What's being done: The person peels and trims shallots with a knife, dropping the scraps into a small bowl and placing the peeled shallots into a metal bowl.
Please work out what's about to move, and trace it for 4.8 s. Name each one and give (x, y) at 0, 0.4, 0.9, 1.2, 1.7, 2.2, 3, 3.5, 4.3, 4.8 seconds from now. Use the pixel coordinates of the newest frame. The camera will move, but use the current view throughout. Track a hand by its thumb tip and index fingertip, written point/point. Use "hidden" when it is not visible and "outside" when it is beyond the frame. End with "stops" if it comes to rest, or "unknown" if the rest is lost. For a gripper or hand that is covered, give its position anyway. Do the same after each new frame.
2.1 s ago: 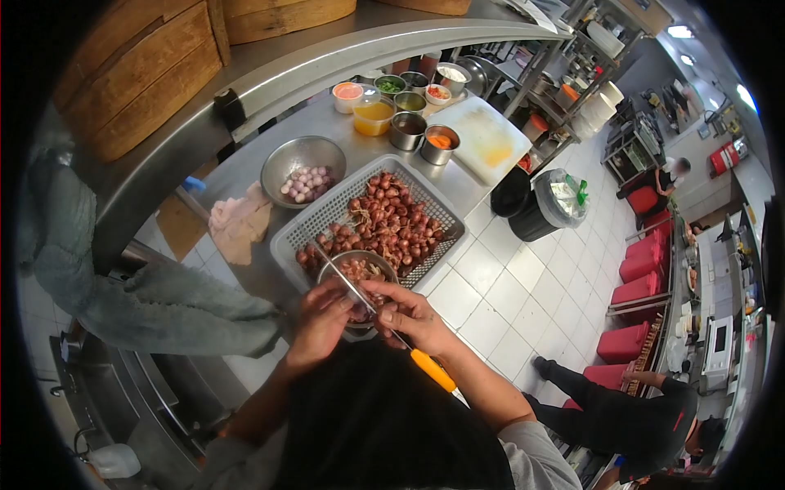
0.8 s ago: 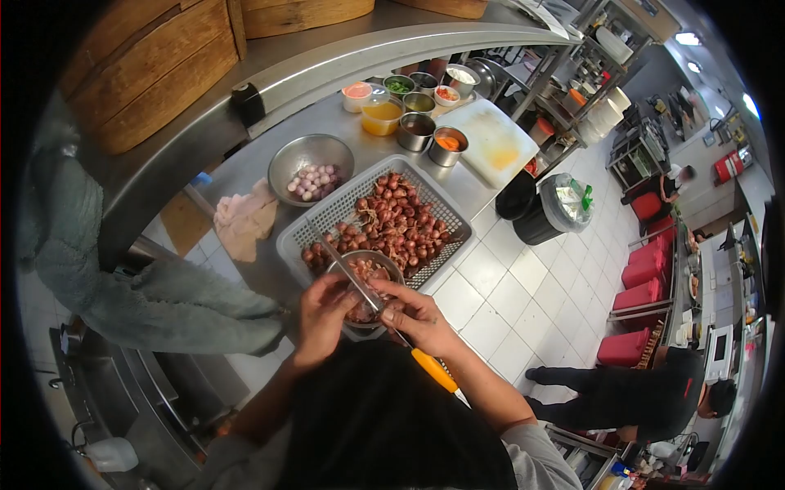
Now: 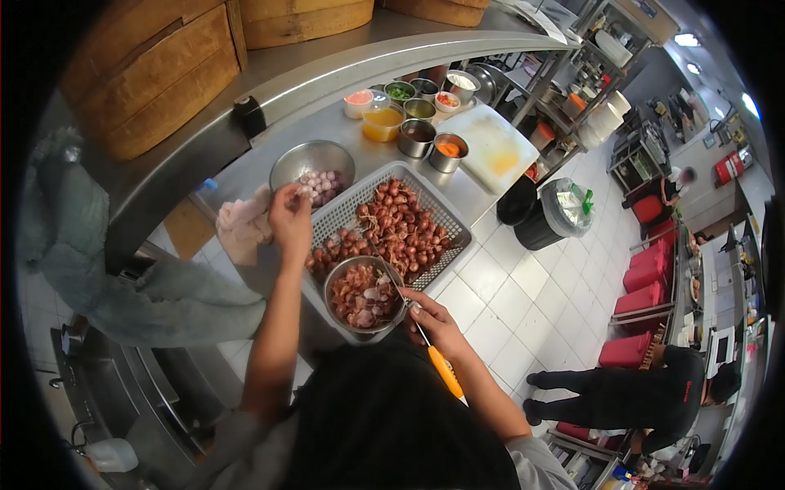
knife with yellow handle: (416, 325) (435, 329) (496, 321) (525, 333) (445, 303) (389, 303) (417, 290) (421, 313) (399, 303) (406, 295)
small shallot: hidden hidden hidden (362, 220) (383, 249) (365, 295) (399, 284) (388, 294) (380, 300) (387, 296)
left hand: (305, 193)/(299, 188) (331, 198)/(331, 185) (362, 217)/(371, 205) (361, 225)/(364, 214) (378, 247)/(383, 236) (364, 291)/(363, 274) (389, 294)/(385, 281) (372, 304)/(368, 291) (380, 296)/(374, 278) (385, 299)/(379, 279)
right hand: (412, 308)/(399, 291) (433, 316)/(420, 303) (500, 321)/(490, 304) (532, 334)/(523, 321) (445, 318)/(450, 289) (391, 321)/(396, 278) (416, 278)/(410, 286) (404, 292)/(404, 291) (407, 316)/(402, 280) (406, 292)/(407, 283)

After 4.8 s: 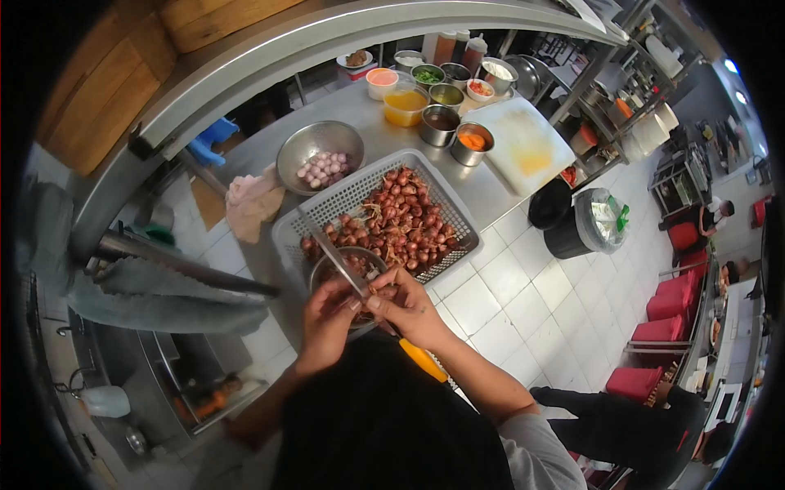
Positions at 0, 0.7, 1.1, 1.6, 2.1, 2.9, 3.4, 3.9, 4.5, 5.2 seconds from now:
knife with yellow handle: (372, 303) (391, 313) (377, 312) (359, 322) (400, 334) (354, 324) (391, 338) (370, 323) (365, 320) (357, 321)
small shallot: (358, 298) (338, 288) (339, 290) (337, 310) (357, 305) (334, 312) (354, 307) (340, 296) (339, 305) (334, 310)
left hand: (355, 300)/(352, 279) (336, 294)/(332, 278) (335, 295)/(327, 277) (338, 308)/(333, 294) (350, 308)/(346, 290) (333, 306)/(335, 285) (346, 304)/(345, 286) (334, 299)/(332, 278) (336, 304)/(337, 284) (334, 305)/(335, 287)
right hand: (370, 300)/(377, 289) (375, 283)/(379, 284) (369, 304)/(365, 287) (358, 339)/(355, 302) (389, 313)/(384, 299) (354, 339)/(352, 297) (378, 319)/(367, 300) (368, 328)/(365, 290) (363, 329)/(356, 297) (357, 336)/(353, 298)

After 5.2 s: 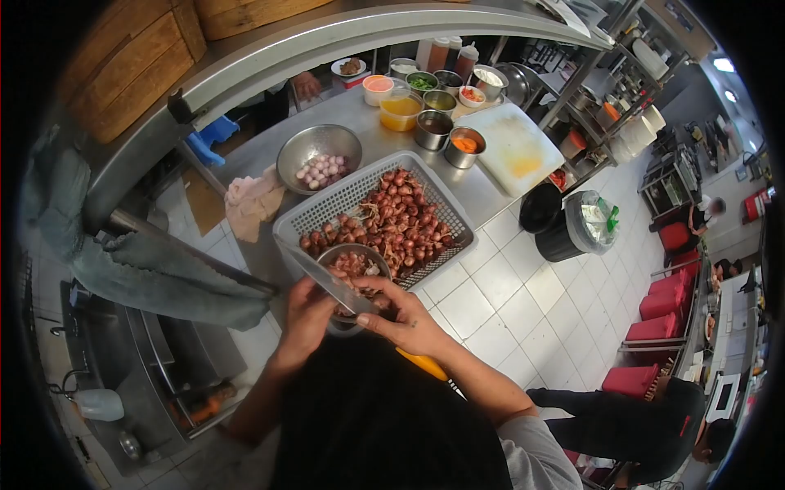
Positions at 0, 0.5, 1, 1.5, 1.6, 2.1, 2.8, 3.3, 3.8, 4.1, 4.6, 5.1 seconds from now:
knife with yellow handle: (362, 307) (390, 310) (360, 309) (386, 310) (371, 309) (361, 310) (362, 310) (395, 326) (367, 317) (370, 314) (396, 322) (414, 311)
small shallot: (339, 298) (343, 293) (337, 298) (342, 291) (340, 292) (337, 300) (339, 297) (337, 289) (338, 300) (341, 300) (321, 279) (307, 169)
left hand: (338, 293)/(339, 275) (340, 292)/(339, 271) (338, 293)/(339, 278) (336, 291)/(338, 277) (337, 293)/(338, 277) (335, 296)/(337, 277) (337, 295)/(338, 278) (332, 294)/(332, 277) (340, 299)/(340, 280) (342, 302)/(344, 284) (317, 284)/(316, 270) (307, 171)/(303, 164)
right hand: (362, 321)/(357, 285) (379, 294)/(368, 273) (361, 324)/(353, 287) (379, 300)/(370, 275) (369, 317)/(363, 280) (361, 324)/(354, 289) (365, 321)/(354, 287) (378, 299)/(368, 278) (369, 331)/(362, 289) (372, 324)/(361, 290) (383, 303)/(379, 277) (410, 298)/(413, 276)

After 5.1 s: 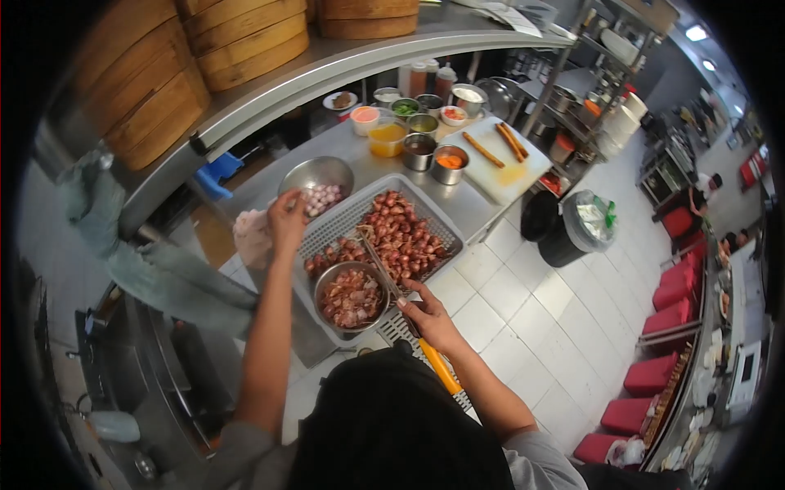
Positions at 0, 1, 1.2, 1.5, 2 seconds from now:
knife with yellow handle: (407, 314) (341, 333) (342, 328) (346, 326) (260, 328)
left hand: (303, 197)/(299, 192) (304, 292)/(319, 301) (296, 290)/(313, 298) (307, 299)/(323, 308) (215, 322)/(211, 309)
right hand: (401, 301)/(404, 283) (331, 290)/(359, 251) (361, 324)/(385, 291) (375, 359)/(392, 351) (307, 362)/(314, 346)

